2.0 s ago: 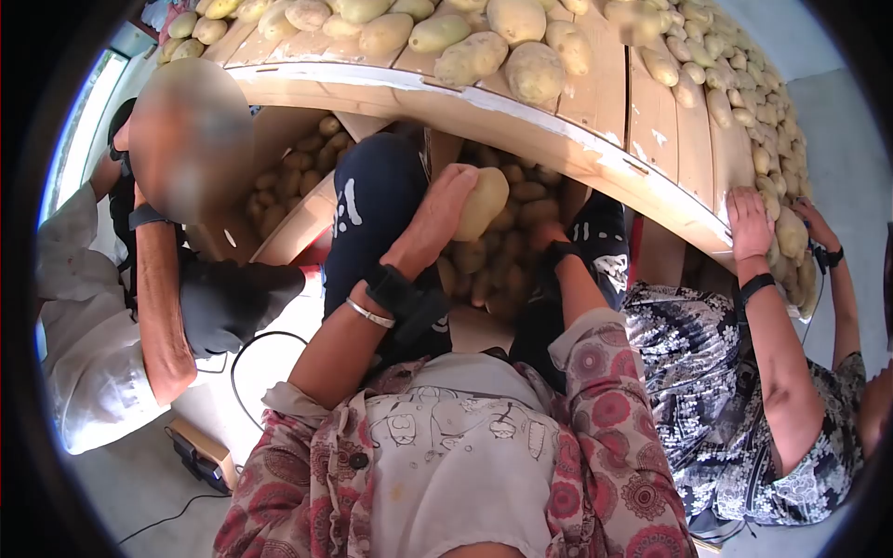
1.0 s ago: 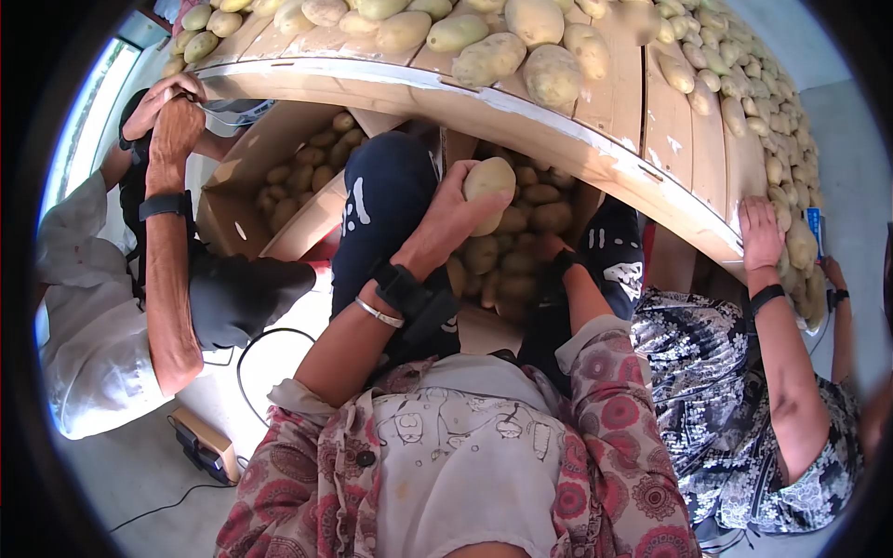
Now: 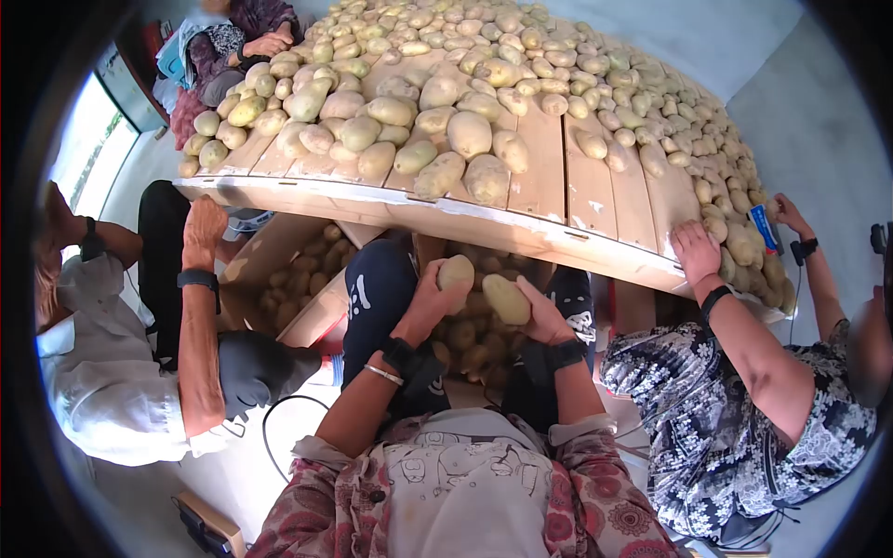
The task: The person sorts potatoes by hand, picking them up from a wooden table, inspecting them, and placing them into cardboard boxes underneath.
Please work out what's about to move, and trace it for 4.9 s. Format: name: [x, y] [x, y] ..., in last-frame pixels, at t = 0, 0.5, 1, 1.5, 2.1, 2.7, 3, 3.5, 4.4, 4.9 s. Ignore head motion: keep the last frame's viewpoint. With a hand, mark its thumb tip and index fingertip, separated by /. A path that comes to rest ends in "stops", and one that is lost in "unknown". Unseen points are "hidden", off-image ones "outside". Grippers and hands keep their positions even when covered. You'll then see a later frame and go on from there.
pale oval potato: [455, 280] [463, 281] [466, 273] [472, 259] [492, 276] [507, 294] [482, 298] [476, 289] [584, 132] [513, 102]
yellowish tapered potato: [507, 299] [531, 192] [535, 196] [524, 194] stops
left hand: [467, 281]/[457, 263] [474, 285]/[463, 268] [477, 284]/[464, 264] [473, 279]/[463, 250] [437, 259]/[472, 259] [431, 260]/[476, 271] [445, 266]/[480, 286] [444, 275]/[469, 265] [471, 287]/[475, 272] [475, 288]/[483, 279]
right hand: [513, 281]/[495, 287] [530, 187]/[547, 184] [533, 217]/[547, 186] [541, 216]/[561, 195] [522, 259]/[495, 258] [524, 268]/[508, 272] [522, 266]/[505, 267] [495, 277]/[472, 278] [576, 144]/[574, 147] [513, 122]/[529, 120]

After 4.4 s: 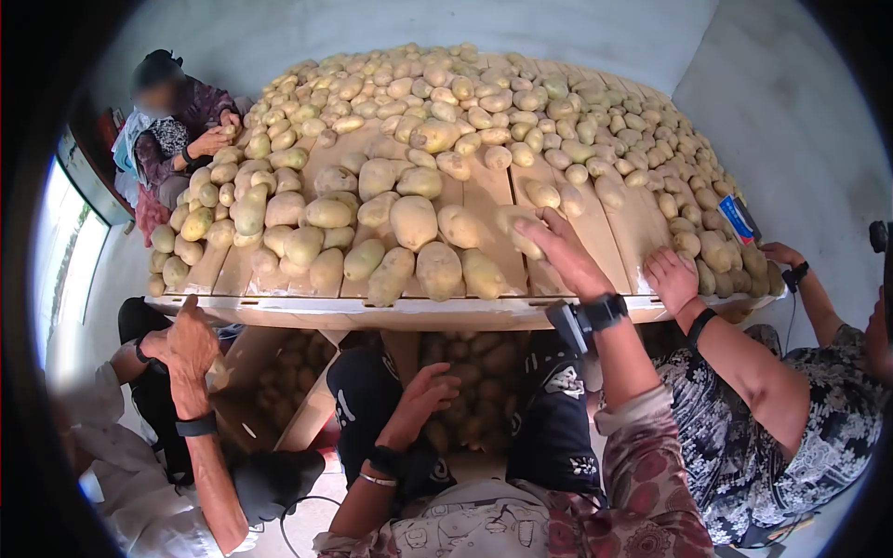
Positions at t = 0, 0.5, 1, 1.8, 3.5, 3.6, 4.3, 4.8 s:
pale oval potato: [520, 230] [448, 180] [445, 182] [452, 194] hidden hidden [447, 208] hidden
left hand: [444, 386]/[447, 367] [449, 386]/[456, 372] [453, 391]/[459, 374] [458, 398]/[463, 381] unknown
right hand: [519, 229]/[520, 223] [455, 196]/[473, 186] [453, 179]/[460, 188] [461, 189]/[474, 196] unknown

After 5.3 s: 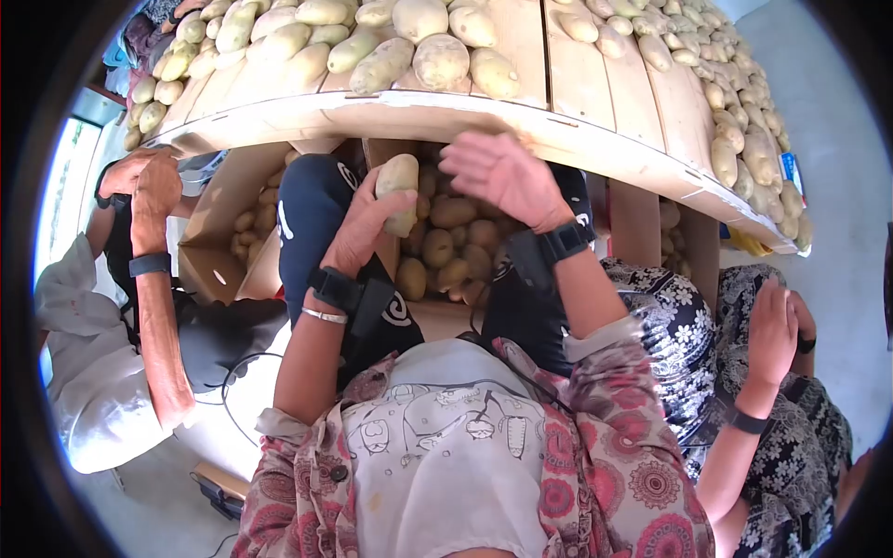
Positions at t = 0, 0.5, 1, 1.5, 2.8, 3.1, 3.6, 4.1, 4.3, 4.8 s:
long greenish potato: [398, 193] [381, 190] [385, 191] [383, 192] [387, 178] [392, 174] [402, 170] [406, 172] [398, 174] [375, 174]
small golden potato: hidden hidden hidden hidden [481, 202] [478, 197] [484, 191] [470, 199] [456, 200] [539, 33]
left hand: [411, 189]/[407, 166] [390, 187]/[392, 167] [398, 185]/[395, 165] [377, 173]/[398, 176] [366, 159]/[425, 173] [373, 155]/[430, 169] [378, 148]/[438, 164] [380, 151]/[441, 160] [367, 155]/[428, 159] [344, 160]/[398, 161]
right hand: [503, 146]/[470, 148] [489, 169]/[469, 159] [450, 257]/[450, 257] [446, 285]/[450, 283] [495, 174]/[458, 176] [499, 169]/[460, 167] [505, 163]/[473, 161] [490, 175]/[460, 182] [463, 189]/[445, 186] [569, 17]/[535, 23]

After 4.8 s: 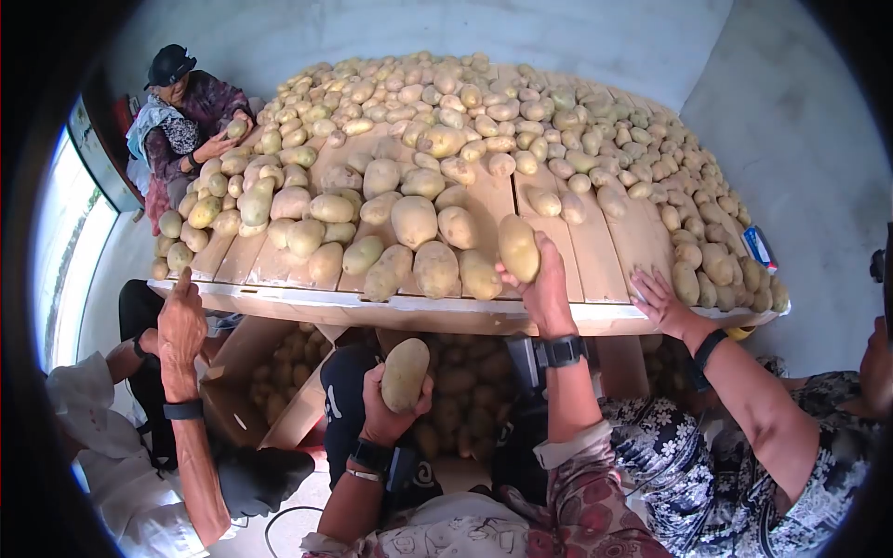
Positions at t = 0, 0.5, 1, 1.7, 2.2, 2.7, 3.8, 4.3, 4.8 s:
long greenish potato: [405, 374] [406, 375] [407, 371] [404, 369] [465, 379] [436, 395] [519, 239] [486, 201] [482, 201]
small golden potato: [518, 248] [497, 184] [485, 174] stops
left hand: [379, 362]/[422, 363] [376, 360]/[422, 363] [377, 355]/[424, 358] [398, 380]/[400, 346] [409, 383]/[438, 361] [420, 377]/[441, 374] [432, 377]/[436, 367] [435, 376]/[441, 368] [439, 378]/[444, 369]
right hand: [539, 231]/[514, 234] [493, 171]/[494, 176] [496, 179]/[501, 176] [426, 377]/[427, 366] [450, 400]/[467, 363] [427, 420]/[444, 373] [526, 247]/[523, 237] [478, 212]/[509, 192] [479, 214]/[494, 204]

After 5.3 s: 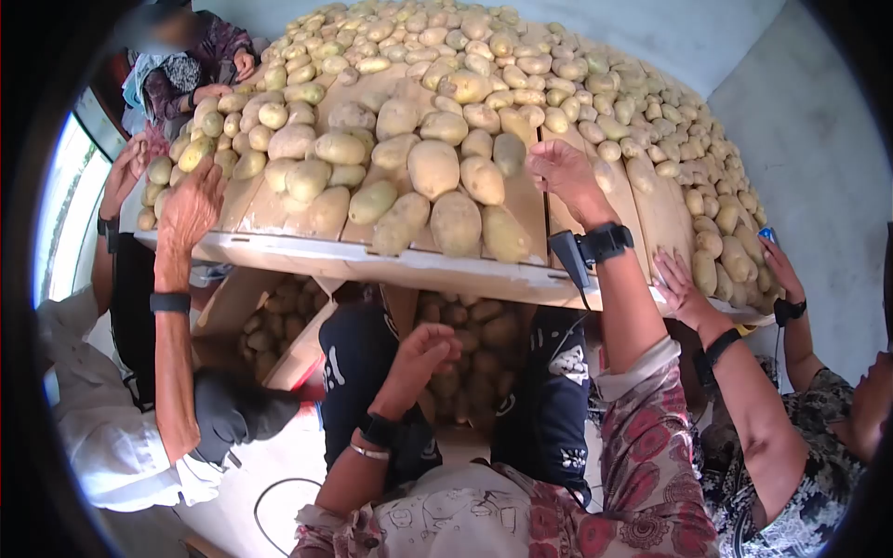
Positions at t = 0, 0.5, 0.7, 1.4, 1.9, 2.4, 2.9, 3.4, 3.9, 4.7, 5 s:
plump yellow potato: hidden hidden hidden hidden hidden [450, 384] [478, 369] [461, 401] [455, 396] [448, 392] [456, 395]
left hand: [446, 343]/[450, 332] [405, 307]/[412, 290] [383, 292]/[391, 285] [357, 286]/[366, 289] [379, 287]/[385, 287] [360, 297]/[368, 297] [393, 356]/[391, 345] [473, 418]/[452, 388] [463, 412]/[448, 383] [457, 409]/[448, 398] [442, 376]/[455, 401]
right hand: [526, 167]/[529, 164] [605, 265]/[580, 269] [493, 316]/[483, 322] [410, 412]/[411, 395] [423, 404]/[420, 397] [469, 381]/[437, 363] [492, 337]/[457, 359] [463, 357]/[434, 392] [453, 371]/[439, 381] [451, 358]/[438, 374] [469, 370]/[447, 369]

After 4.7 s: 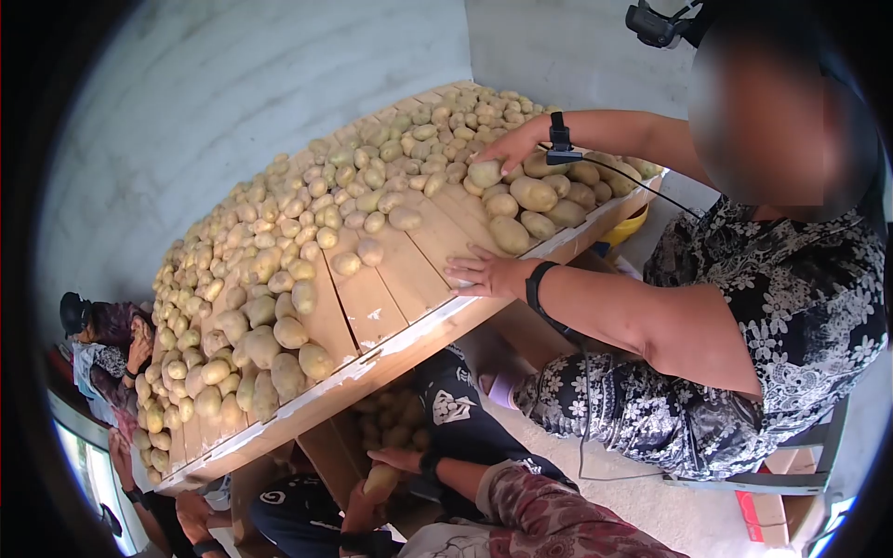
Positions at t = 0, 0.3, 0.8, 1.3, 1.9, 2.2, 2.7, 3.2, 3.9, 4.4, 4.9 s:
plump yellow potato: [381, 480] [374, 479] [379, 474] [371, 470] [380, 467] [381, 475] [378, 479] [378, 479] [324, 473] [302, 346] [312, 326]
left hand: [385, 488]/[382, 484] [352, 472]/[378, 484] [387, 481]/[365, 463] [347, 465]/[377, 477] [388, 478]/[368, 461] [380, 478]/[373, 473] [367, 479]/[369, 481] [365, 475]/[368, 478] [317, 474]/[317, 462] [326, 470]/[324, 465] [339, 471]/[338, 466]
right hand: [367, 455]/[375, 471] [363, 458]/[359, 465] [366, 445]/[370, 467] [367, 433]/[356, 444] [368, 442]/[368, 457] [365, 455]/[365, 466] [362, 462]/[366, 483] [365, 462]/[371, 477] [335, 490]/[314, 452] [306, 360]/[307, 322] [315, 335]/[321, 302]

